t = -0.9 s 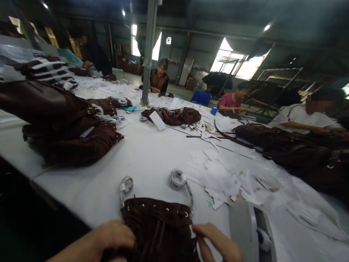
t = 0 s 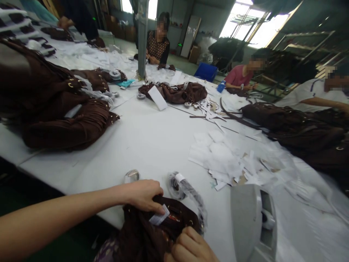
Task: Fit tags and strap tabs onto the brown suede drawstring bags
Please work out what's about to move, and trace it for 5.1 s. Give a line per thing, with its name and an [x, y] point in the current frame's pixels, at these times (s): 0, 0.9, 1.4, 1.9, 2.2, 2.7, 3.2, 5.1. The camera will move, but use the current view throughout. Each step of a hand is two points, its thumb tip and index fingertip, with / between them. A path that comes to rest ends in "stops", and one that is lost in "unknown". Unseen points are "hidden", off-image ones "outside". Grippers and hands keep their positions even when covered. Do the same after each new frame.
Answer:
brown suede drawstring bag: [155, 234] outside [158, 253] [160, 256] [160, 258] [134, 231] [142, 214] [138, 216]
left hand: [165, 208]/[162, 199] [158, 245]/[148, 236] [122, 229]/[128, 229] [154, 232]/[143, 232] [144, 224]/[135, 228] [132, 193]/[124, 197] [148, 176]/[144, 179] unknown

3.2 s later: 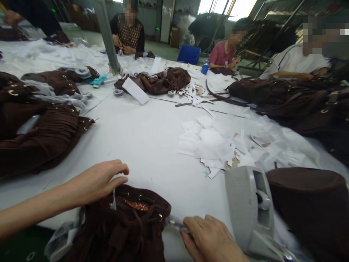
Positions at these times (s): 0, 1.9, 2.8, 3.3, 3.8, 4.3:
brown suede drawstring bag: [124, 229] [113, 239] [120, 232] [114, 232] [107, 254] [147, 226]
right hand: [188, 228]/[186, 232] [132, 193]/[133, 215] [141, 174]/[142, 185] [141, 174]/[145, 179] [143, 219]/[145, 223] [186, 197]/[187, 198]

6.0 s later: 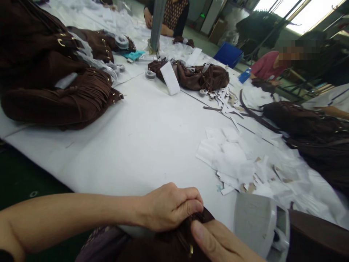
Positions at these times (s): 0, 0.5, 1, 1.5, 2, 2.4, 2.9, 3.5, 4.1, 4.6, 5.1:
brown suede drawstring bag: [166, 242] [166, 228] [159, 222] [164, 235] [145, 223] [140, 219] [140, 223] [142, 241] [149, 241] [144, 239] [142, 236]
left hand: [199, 202]/[198, 209] [180, 180]/[181, 181] [166, 169]/[167, 171] [190, 201]/[188, 194] [164, 180]/[152, 186] [152, 179]/[141, 180] [142, 172]/[133, 175] [180, 209]/[165, 216] [169, 223]/[171, 223] [164, 248]/[157, 259] [173, 235]/[164, 242]

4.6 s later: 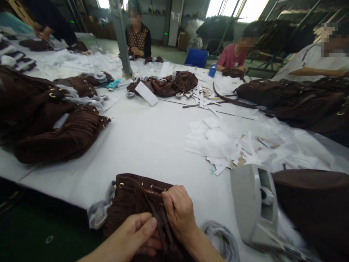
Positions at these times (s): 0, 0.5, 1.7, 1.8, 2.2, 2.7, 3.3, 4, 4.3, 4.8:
brown suede drawstring bag: [145, 218] [145, 219] [143, 222] [143, 222] [142, 226] [142, 227] [142, 227] [141, 224] [144, 230] [146, 227]
left hand: [158, 217]/[159, 232] [167, 209]/[165, 221] [154, 225]/[156, 236] [154, 226]/[157, 232] [152, 233]/[153, 246] [153, 231]/[153, 238] [144, 237]/[144, 247] [124, 200]/[123, 206] [140, 212]/[145, 201] [140, 201]/[129, 203]
right hand: [167, 192]/[165, 204] [168, 190]/[167, 204] [168, 186]/[168, 200] [167, 185]/[168, 199] [166, 186]/[166, 200] [167, 185]/[166, 198] [148, 197]/[151, 209] [150, 200]/[152, 210] [176, 178]/[166, 191] [171, 188]/[177, 198]

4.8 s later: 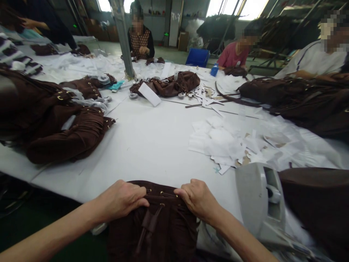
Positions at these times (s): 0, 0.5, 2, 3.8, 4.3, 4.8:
brown suede drawstring bag: [154, 224] [161, 221] [166, 254] hidden [163, 242] [162, 260]
small white tissue paper sheet: hidden hidden hidden [208, 136] [185, 221] [187, 231]
left hand: [147, 199]/[137, 201] [154, 184]/[158, 183] [171, 225]/[168, 228] unknown
right hand: [178, 187]/[184, 196] [181, 191]/[178, 204] [171, 235]/[166, 229] [205, 150]/[201, 149] [196, 230]/[196, 213] [195, 251]/[192, 230]

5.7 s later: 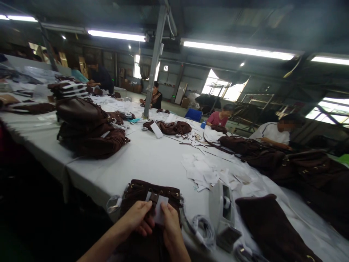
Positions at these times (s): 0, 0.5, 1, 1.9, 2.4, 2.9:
small white tissue paper sheet: [157, 207] [156, 207] [158, 205] [153, 199] [152, 201] [151, 204]
left hand: [155, 198]/[155, 211] [150, 203]/[142, 219] [155, 196]/[156, 205] [154, 197]/[151, 201] [153, 198]/[150, 204] [155, 200]/[153, 203]
right hand: [161, 200]/[157, 205] [156, 200]/[155, 199] [158, 201]/[156, 199] [157, 208]/[154, 203] [151, 211]/[150, 202] [153, 214]/[148, 203]

